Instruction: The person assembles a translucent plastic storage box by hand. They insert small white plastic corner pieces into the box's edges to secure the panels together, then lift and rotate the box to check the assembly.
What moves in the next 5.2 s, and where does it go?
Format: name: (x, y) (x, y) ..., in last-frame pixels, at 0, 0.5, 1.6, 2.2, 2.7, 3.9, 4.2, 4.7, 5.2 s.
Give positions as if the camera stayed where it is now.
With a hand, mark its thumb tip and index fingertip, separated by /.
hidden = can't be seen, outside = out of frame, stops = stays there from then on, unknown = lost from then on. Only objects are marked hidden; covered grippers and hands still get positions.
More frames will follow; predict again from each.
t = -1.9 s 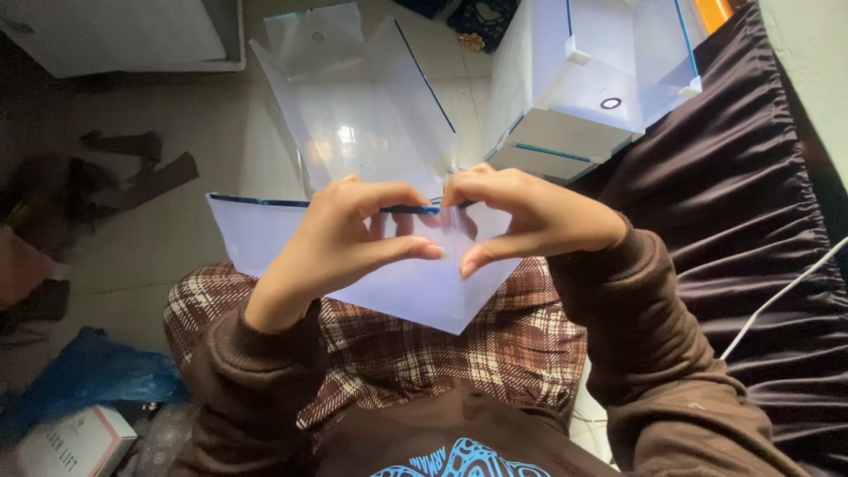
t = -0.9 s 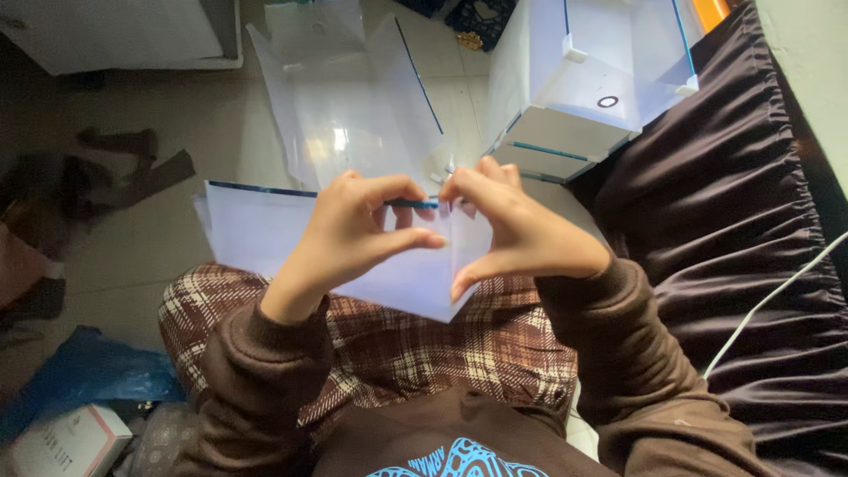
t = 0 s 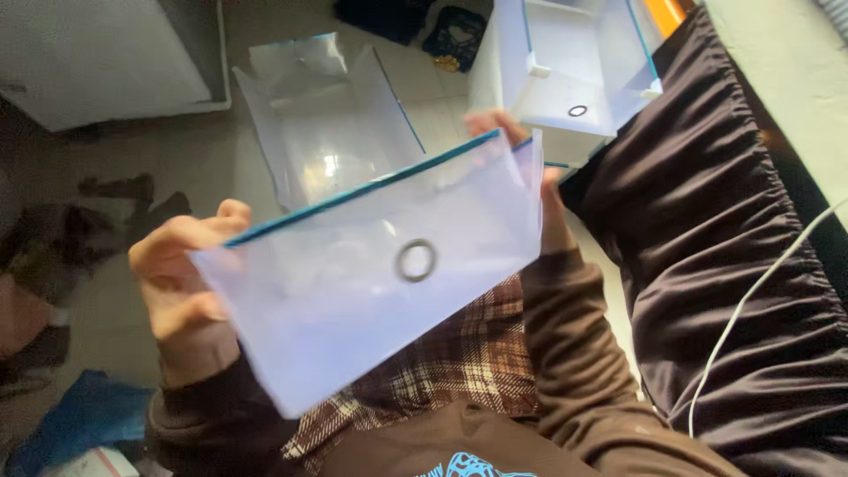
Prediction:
translucent plastic box with blue edges: (378, 258) (350, 274) (347, 285) (377, 217) (339, 210) (351, 209) (345, 215) (474, 181) (437, 175)
left hand: (215, 314)/(225, 270) (284, 280)/(283, 225) (368, 319)/(327, 283) (368, 326)/(366, 317) (363, 332)/(332, 312) (363, 321)/(346, 305) (315, 251)/(299, 201) (404, 354)/(406, 253) (407, 329)/(419, 286)
right hand: (557, 184)/(504, 138) (462, 247)/(470, 227) (393, 271)/(406, 235) (333, 320)/(330, 253) (399, 333)/(390, 292) (396, 305)/(396, 293) (403, 345)/(407, 326) (630, 160)/(674, 21) (485, 250)/(488, 180)

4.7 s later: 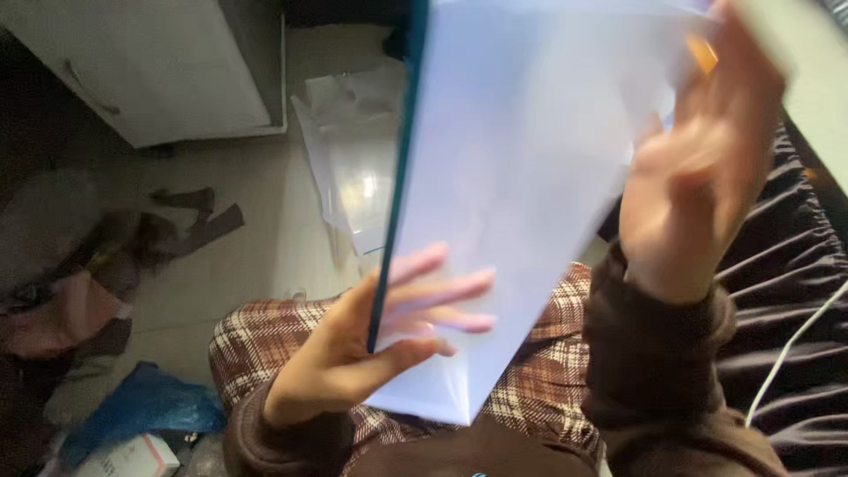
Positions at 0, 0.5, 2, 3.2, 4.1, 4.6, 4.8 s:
translucent plastic box with blue edges: (510, 186) (472, 181) (450, 195) (469, 196) (460, 198) (462, 204) (468, 201)
left hand: (430, 347)/(440, 250) (431, 329)/(446, 287) (434, 257)/(425, 231) (427, 289)/(432, 252) (432, 267)/(434, 242) (427, 266)/(431, 241) (433, 284)/(437, 257)
right hand: (665, 172)/(716, 43) (516, 252)/(523, 187) (464, 266)/(472, 239) (470, 304)/(485, 275) (448, 272)/(448, 250) (449, 271)/(443, 254) (457, 283)/(454, 263)

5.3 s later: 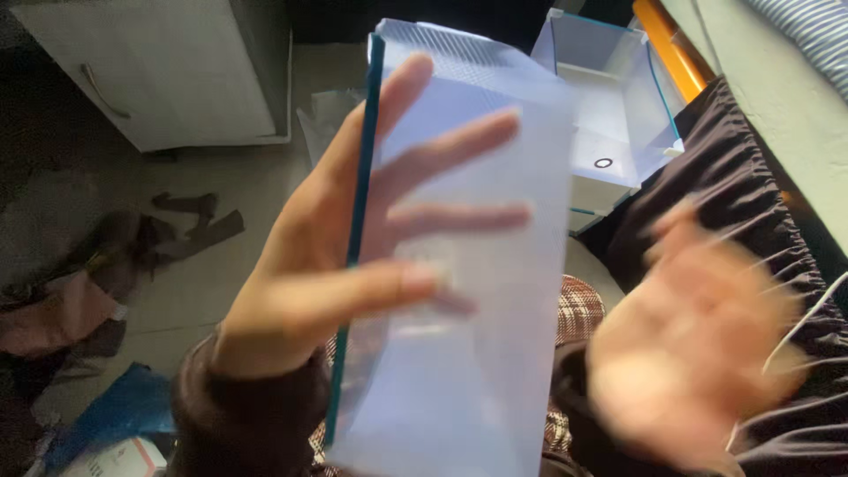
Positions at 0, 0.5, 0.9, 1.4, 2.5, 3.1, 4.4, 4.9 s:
translucent plastic box with blue edges: (450, 258) (450, 277) (447, 246) (450, 242) (446, 238) (430, 227) (414, 262) (393, 246)
left hand: (427, 282)/(407, 62) (399, 370)/(417, 318) (431, 375)/(434, 309) (432, 367)/(419, 302) (438, 349)/(434, 323) (427, 337)/(418, 318) (465, 376)/(450, 365) (408, 312)/(396, 301)
right hand: (680, 416)/(688, 294) (523, 287)/(468, 238) (514, 315)/(466, 272) (493, 348)/(468, 298) (477, 354)/(471, 323) (457, 347)/(457, 317) (503, 206)/(500, 203) (444, 239)/(442, 232)

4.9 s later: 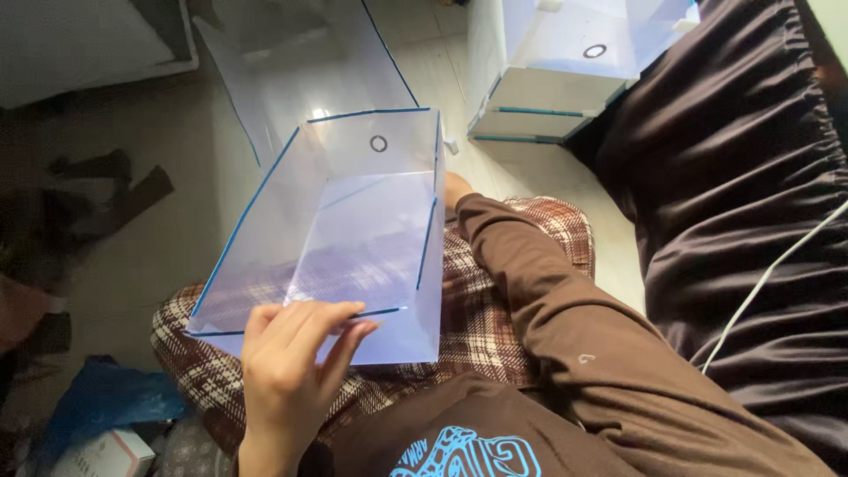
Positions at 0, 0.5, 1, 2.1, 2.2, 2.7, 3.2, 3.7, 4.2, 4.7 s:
translucent plastic box with blue edges: (342, 245) (328, 274) (326, 278) (325, 279) (325, 279) (324, 276) (327, 269) (323, 249) (328, 226) (361, 196)
small white plastic corner piece: hidden (515, 153) (395, 315) (368, 305) (368, 307) (362, 316) (364, 326) (368, 331) (370, 347) (369, 354)
left hand: (372, 321)/(354, 311) (394, 326)/(360, 317) (421, 357)/(350, 327) (381, 341)/(349, 329) (379, 340)/(349, 330) (384, 337)/(331, 293) (379, 345)/(339, 311) (377, 349)/(358, 337) (378, 359)/(358, 342) (349, 344)/(349, 352)
right hand: (413, 199)/(410, 191) (514, 150)/(520, 148) (425, 331)/(405, 313) (407, 306)/(387, 298) (404, 307)/(387, 302) (395, 318)/(384, 311) (396, 329)/(385, 323) (403, 323)/(393, 324) (395, 366)/(388, 350) (379, 368)/(375, 349)

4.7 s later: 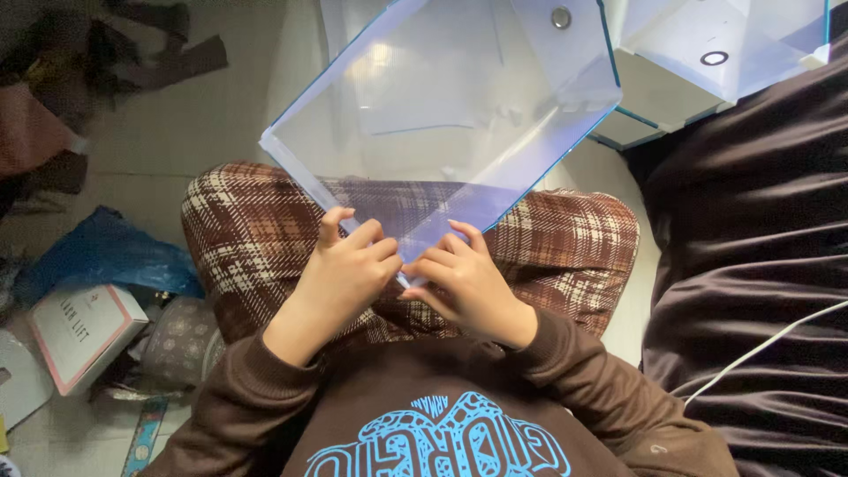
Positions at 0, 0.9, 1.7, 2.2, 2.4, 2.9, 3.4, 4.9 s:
translucent plastic box with blue edges: (444, 119) (410, 179) (422, 195) (423, 205) (445, 200) (435, 157) (368, 135) (349, 165)
small white plastic corner piece: (403, 280) (452, 240) (472, 247) (447, 245) (451, 249) (646, 119) (557, 75) hidden
left hand: (386, 264)/(384, 271) (454, 276)/(434, 215) (464, 272)/(443, 219) (455, 271)/(436, 234) (464, 298)/(441, 241) (240, 115)/(238, 80) (429, 188)/(408, 189) (441, 257)/(410, 234)
right hand: (408, 296)/(411, 276) (466, 256)/(459, 234) (459, 303)/(475, 231) (439, 285)/(476, 229) (450, 278)/(476, 238) (768, 101)/(623, 103) (465, 106)/(462, 119) (478, 203)/(472, 183)

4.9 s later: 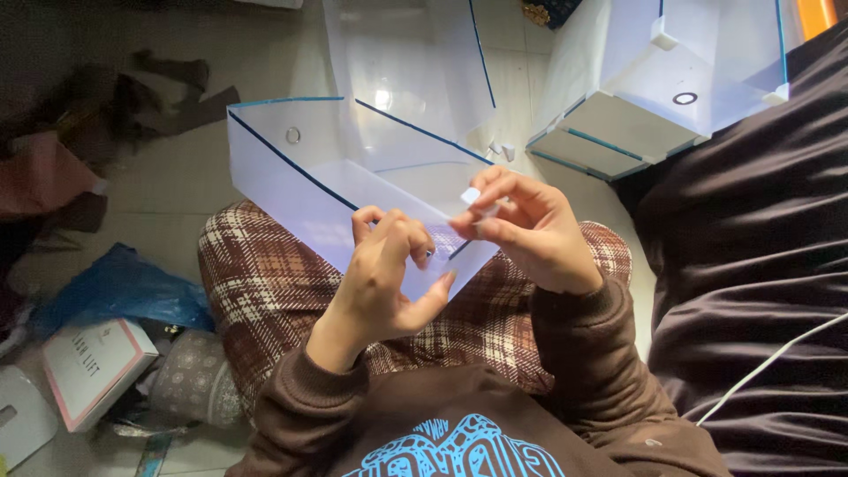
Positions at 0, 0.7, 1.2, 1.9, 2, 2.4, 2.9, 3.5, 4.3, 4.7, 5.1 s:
small white plastic corner piece: (477, 200) (473, 236) (486, 235) (471, 242) (461, 242) (428, 258) (427, 261) (423, 260) stops
left hand: (449, 277)/(421, 255) (447, 286)/(413, 270) (447, 286)/(402, 274) (440, 287)/(402, 272) (437, 287)/(398, 275) (438, 284)/(398, 274) (435, 286)/(396, 276) (432, 286)/(389, 275) (430, 284)/(393, 270) (432, 281)/(397, 267) (428, 281)/(398, 258)
right hand: (483, 226)/(477, 208) (472, 258)/(451, 219) (487, 250)/(478, 228) (480, 261)/(462, 225) (479, 261)/(468, 224) (454, 264)/(445, 255) (462, 268)/(449, 257) (457, 267)/(445, 256) (442, 279)/(452, 262) (441, 272)/(456, 259) (442, 272)/(446, 263)

